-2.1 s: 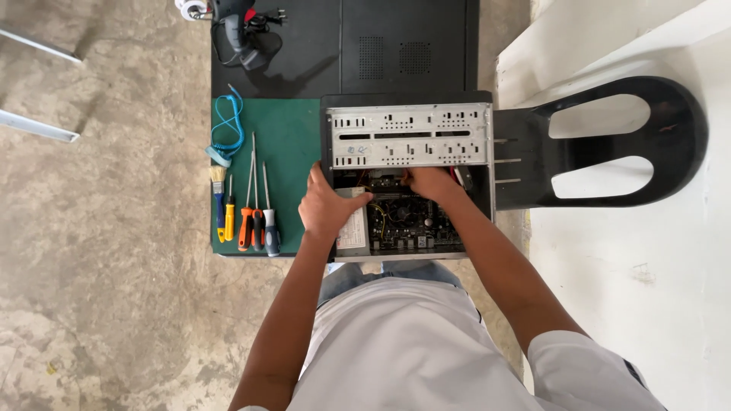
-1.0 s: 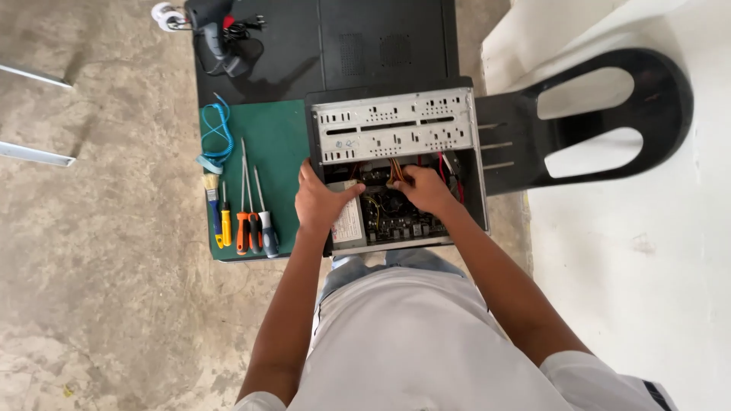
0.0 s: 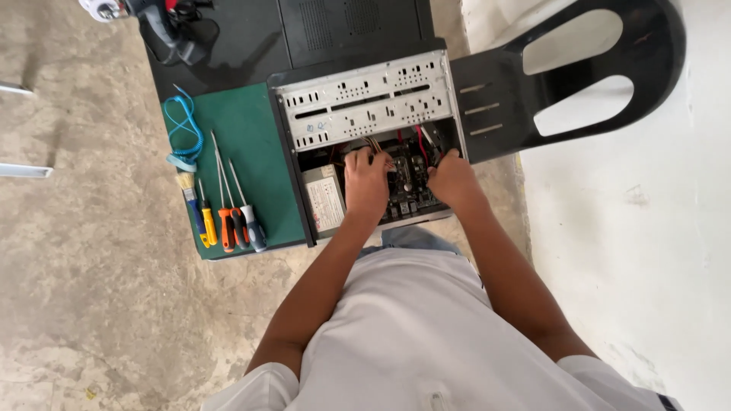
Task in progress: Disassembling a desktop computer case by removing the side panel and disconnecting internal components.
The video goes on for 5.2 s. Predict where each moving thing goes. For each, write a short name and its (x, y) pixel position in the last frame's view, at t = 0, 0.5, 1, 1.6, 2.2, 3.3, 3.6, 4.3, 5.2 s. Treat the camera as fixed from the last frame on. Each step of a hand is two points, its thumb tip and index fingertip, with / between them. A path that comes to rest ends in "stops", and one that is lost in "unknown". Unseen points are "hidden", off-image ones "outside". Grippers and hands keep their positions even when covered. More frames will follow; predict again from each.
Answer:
red SATA data cable: (423, 147) (423, 147) (410, 144) (411, 147) (382, 158) (361, 164) (362, 163) (363, 160) (174, 102)
left hand: (380, 168)/(383, 159) (410, 160)/(401, 153) (428, 148)/(412, 144) (429, 149)/(410, 146) (385, 166)/(390, 162) (356, 174)/(367, 165) (358, 174)/(368, 165) (354, 177)/(363, 172) (197, 115)/(213, 112)
right hand: (430, 169)/(452, 159) (422, 162)/(429, 165) (428, 166)/(429, 173) (428, 173)/(430, 180) (430, 180)/(430, 179) (403, 147)/(405, 151) (401, 148)/(405, 149) (399, 158)/(404, 151) (352, 189)/(343, 179)

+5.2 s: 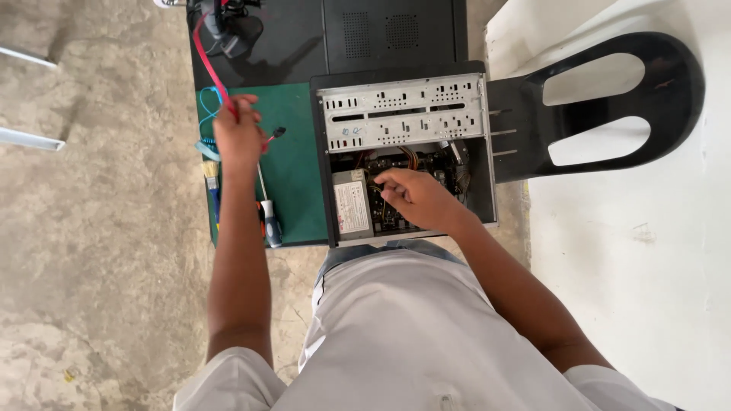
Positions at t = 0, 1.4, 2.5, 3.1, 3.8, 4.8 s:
red SATA data cable: (222, 89) (296, 24) stops
multicolored power cable bundle with wide connector: (409, 159) (407, 158) (378, 157) stops
left hand: (239, 104)/(254, 103) (274, 115)/(276, 109) (376, 165)/(381, 148) (377, 166)/(378, 148) (380, 167)/(380, 149) (383, 169)/(384, 149)
right hand: (385, 192)/(376, 182) (405, 165)/(415, 160) (393, 224)/(392, 220) (387, 213)/(395, 206) (378, 209)/(388, 214) (393, 225)/(403, 210)

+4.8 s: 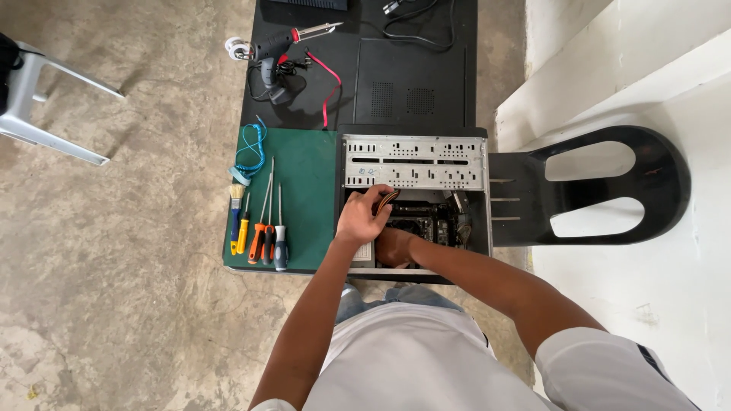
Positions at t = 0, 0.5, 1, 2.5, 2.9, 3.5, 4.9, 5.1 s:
yellow-black power cable with small white connector: hidden (404, 244) (414, 223) (375, 216) stops
left hand: (388, 208)/(391, 191) (389, 217)/(395, 194) (409, 218)/(404, 209) (395, 204)/(392, 204) (393, 202)/(391, 202) (395, 213)/(392, 211) (389, 209)/(386, 215) (388, 209)/(390, 212)
right hand: (392, 268)/(403, 256) (403, 247)/(410, 244) (398, 216)/(403, 219) (431, 236)/(433, 233) (430, 230)/(437, 236) (399, 213)/(400, 215) (396, 208)/(394, 213) (394, 207)/(394, 211)

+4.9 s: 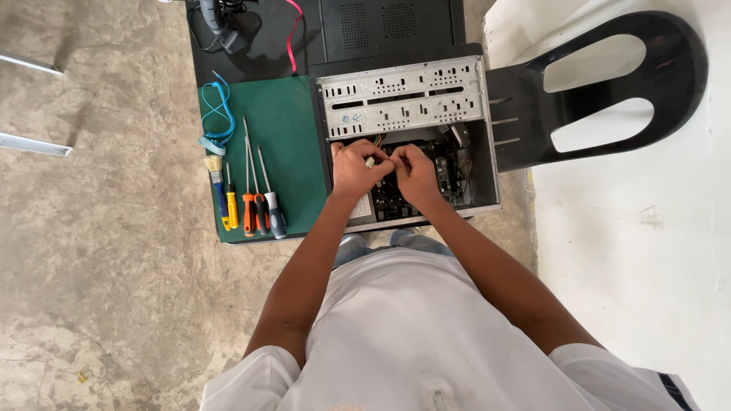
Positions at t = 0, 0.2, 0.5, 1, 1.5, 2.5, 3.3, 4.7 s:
multicolored power cable bundle with wide connector: (378, 142) (379, 141) (380, 141) (382, 142) (381, 142) (390, 149) (400, 156) (400, 156)
yellow-black power cable with small white connector: (370, 162) (370, 165) (371, 165) (371, 165) (372, 164) (380, 182) (392, 196) (392, 196)
left hand: (388, 157)/(385, 164) (387, 158)/(389, 162) (387, 157)/(388, 160) (390, 157)/(392, 157) (388, 157)/(386, 160) (390, 179)/(388, 183) (330, 272)/(322, 278) (365, 186)/(364, 183)
right hand: (395, 154)/(393, 161) (393, 155)/(393, 159) (391, 154)/(392, 157) (398, 154)/(397, 155) (392, 156)/(392, 156) (402, 152)/(399, 161) (441, 169)/(443, 154) (440, 179)/(441, 183)

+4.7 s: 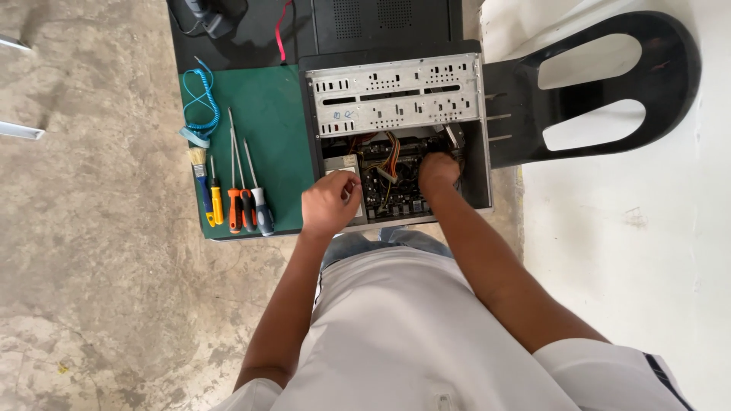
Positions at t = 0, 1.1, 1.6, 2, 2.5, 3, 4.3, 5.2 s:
left hand: (358, 186)/(356, 184) (353, 184)/(354, 185) (404, 194)/(406, 189) (439, 188)/(433, 194) (445, 173)/(449, 168) (448, 177)/(446, 169) (451, 192)/(456, 189) (463, 191)/(464, 188)
right hand: (433, 177)/(434, 181) (451, 169)/(455, 175) (445, 184)/(453, 192) (457, 168)/(446, 168) (533, 179)/(527, 167) (502, 198)/(497, 194) stops

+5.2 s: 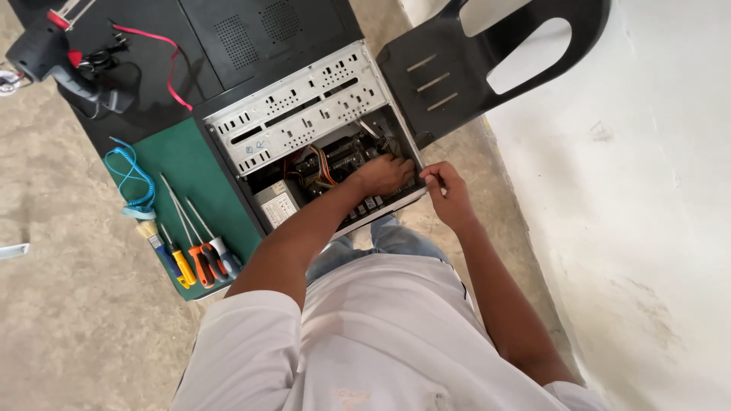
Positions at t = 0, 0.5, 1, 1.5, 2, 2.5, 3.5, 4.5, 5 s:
multicolored power cable bundle with wide connector: (323, 167) (323, 167) (323, 170) (323, 162) (320, 182) stops
screwdriver with gray and dark blue handle: (225, 255) (225, 255) (225, 255) (225, 255) (225, 255) (225, 255) (297, 299) (338, 292) (334, 296)
left hand: (406, 177)/(407, 174) (378, 181)/(377, 174) (258, 247)/(232, 229) (266, 237)/(234, 215) (289, 265)/(252, 244) (240, 270)/(216, 270) (305, 333)/(297, 319) (305, 213)/(270, 187) (303, 209)/(271, 189)
right hand: (430, 175)/(422, 174) (429, 175)/(421, 175) (325, 206)/(336, 185) (310, 181)/(320, 183) (335, 241)/(344, 225) (320, 300)/(315, 296) (297, 329)/(282, 301) (329, 304)/(328, 289) (325, 309)/(324, 294)

